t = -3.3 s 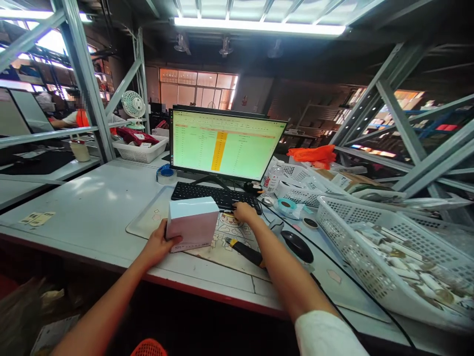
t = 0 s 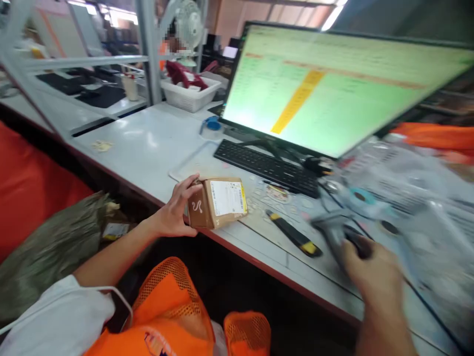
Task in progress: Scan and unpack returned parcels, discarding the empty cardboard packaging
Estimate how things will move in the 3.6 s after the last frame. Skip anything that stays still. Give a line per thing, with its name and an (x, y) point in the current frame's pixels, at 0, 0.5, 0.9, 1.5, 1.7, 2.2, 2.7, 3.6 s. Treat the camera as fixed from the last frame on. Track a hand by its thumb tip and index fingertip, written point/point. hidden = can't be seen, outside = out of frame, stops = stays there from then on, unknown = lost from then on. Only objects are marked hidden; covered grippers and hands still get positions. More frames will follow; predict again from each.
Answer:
brown cardboard parcel box: (216, 203) (236, 200) (240, 201) (238, 200) (235, 198) (232, 197) (231, 192) (235, 209)
grey barcode scanner: (339, 235) (331, 226) (340, 207) (331, 214) (331, 216) (321, 223) stops
left hand: (197, 228)/(195, 183) (228, 225)/(210, 175) (225, 224)/(216, 180) (226, 220)/(214, 181) (225, 213)/(210, 178) (223, 208)/(207, 176) (220, 190)/(209, 172) (225, 208)/(221, 185)
right hand: (339, 240)/(349, 238) (324, 230)/(338, 231) (347, 219)/(346, 232) (319, 217)/(327, 227) (323, 213)/(339, 216) (299, 186)/(293, 183) (294, 184)/(295, 181) (361, 323)/(381, 322)

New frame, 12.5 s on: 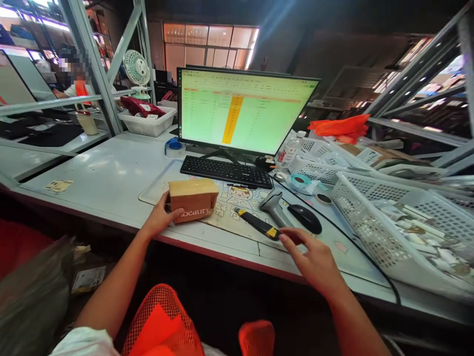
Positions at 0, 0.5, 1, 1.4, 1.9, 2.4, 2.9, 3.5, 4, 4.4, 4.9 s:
brown cardboard parcel box: (193, 200) (188, 203) (199, 207) (197, 208) (182, 199) (161, 205) (167, 212) (167, 217) (167, 213) (166, 209) (180, 205)
black and yellow utility knife: (257, 223) (252, 218) (232, 217) (226, 220) (264, 224) (229, 217) (214, 222) (213, 245) (157, 207) (160, 209) (243, 216)
left hand: (184, 208)/(175, 190) (190, 214)/(185, 189) (201, 218)/(196, 194) (202, 220)/(198, 199) (182, 212)/(158, 182) (154, 224)/(150, 199) (158, 226)/(153, 201) (159, 225)/(155, 208) unknown
right hand: (279, 236)/(277, 233) (255, 223)/(253, 214) (242, 224)/(230, 207) (233, 235)/(224, 213) (258, 231)/(256, 213) (222, 209)/(220, 205) (210, 213)/(205, 204) (211, 242)/(204, 231) (175, 209)/(161, 201) (180, 215)/(167, 204) (252, 220)/(245, 209)

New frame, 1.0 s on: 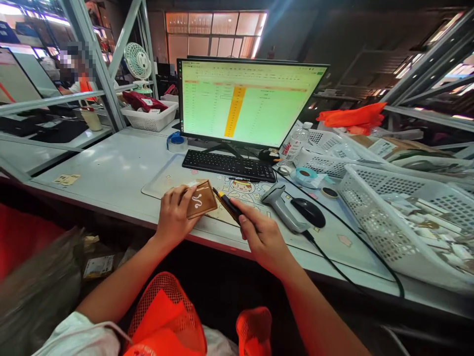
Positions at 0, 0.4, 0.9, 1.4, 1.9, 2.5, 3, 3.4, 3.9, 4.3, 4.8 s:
brown cardboard parcel box: (199, 199) (197, 200) (182, 191) (163, 198) (169, 205) (169, 210) (169, 205) (168, 202) (181, 197) (186, 201) (187, 204)
black and yellow utility knife: (230, 208) (225, 212) (263, 215) (228, 209) (214, 213) (212, 235) (157, 198) (160, 200) (244, 209) (270, 227) (270, 227)
left hand: (201, 210)/(195, 186) (202, 212)/(198, 191) (182, 203)/(159, 175) (156, 216)/(152, 192) (160, 218)/(155, 194) (161, 216)/(157, 201) unknown
right hand: (240, 215)/(229, 199) (232, 226)/(224, 205) (257, 222)/(256, 205) (223, 202)/(220, 198) (209, 205)/(206, 197) (210, 233)/(205, 223) (175, 200)/(161, 193) (180, 207)/(167, 196) (253, 212)/(247, 202) (196, 190)/(193, 181) (187, 191)/(184, 185)

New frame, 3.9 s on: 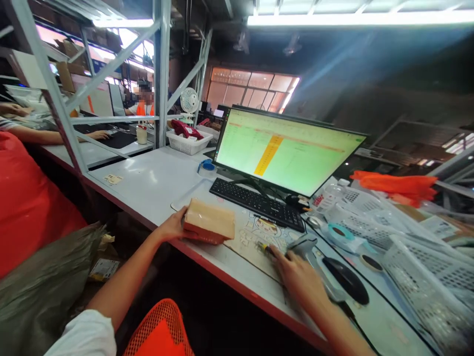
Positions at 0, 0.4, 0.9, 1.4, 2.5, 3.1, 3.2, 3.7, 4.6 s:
brown cardboard parcel box: (209, 222) (215, 226) (217, 230) (219, 224) (222, 229) (214, 206) (213, 203) (235, 201) hidden
black and yellow utility knife: (271, 252) (297, 280) stops
round white cosmetic jar: hidden hidden hidden hidden (219, 238) hidden hidden hidden (210, 215)
clear bubble wrap pouch: hidden hidden hidden hidden (219, 238) hidden hidden hidden (208, 213)
left hand: (196, 238)/(195, 209) (207, 243)/(202, 205) (220, 236)/(217, 224) (217, 232)/(218, 228) (214, 245)/(221, 234) (216, 209)/(209, 205) (215, 199)/(210, 200) (214, 203)/(207, 209) (202, 207)/(198, 214)
right hand: (279, 259)/(272, 246) (229, 219)/(225, 210) (220, 217)/(215, 210) (223, 196)/(228, 208) (232, 202)/(238, 215) (251, 204)/(231, 193) (250, 206)/(234, 188) (257, 198)/(256, 186) unknown

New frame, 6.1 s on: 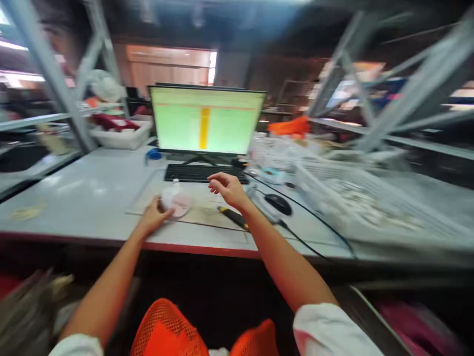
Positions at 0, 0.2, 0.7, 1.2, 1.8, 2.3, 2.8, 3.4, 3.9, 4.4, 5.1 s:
round white cosmetic jar: (178, 204) (168, 198) (168, 200) (175, 202) (178, 202) (176, 204) (177, 205) (177, 204) (184, 199) (176, 206) (184, 189)
clear bubble wrap pouch: (176, 202) (167, 198) (166, 198) (176, 202) (180, 200) (176, 205) (176, 205) (175, 203) (182, 200) (173, 209) (135, 199)
small white-capped bottle: (176, 184) (172, 182) (194, 189) (207, 185) stops
left hand: (177, 205)/(171, 197) (165, 208)/(157, 193) (164, 204)/(156, 199) (174, 210)/(165, 193) (174, 212)/(168, 195) (171, 209)/(163, 194) (170, 206)/(160, 210) (163, 199)/(157, 204) (174, 198)/(172, 205) (166, 200)/(169, 204) (139, 201)/(131, 204)
right hand: (208, 180)/(205, 180) (174, 182)/(172, 179) (194, 194)/(192, 180) (206, 180)/(210, 170) (191, 185)/(190, 193) (189, 209)/(180, 194) (186, 209)/(180, 200) (186, 205)/(187, 198) (178, 207)/(183, 197) (173, 216)/(178, 199) (192, 187)/(187, 183)

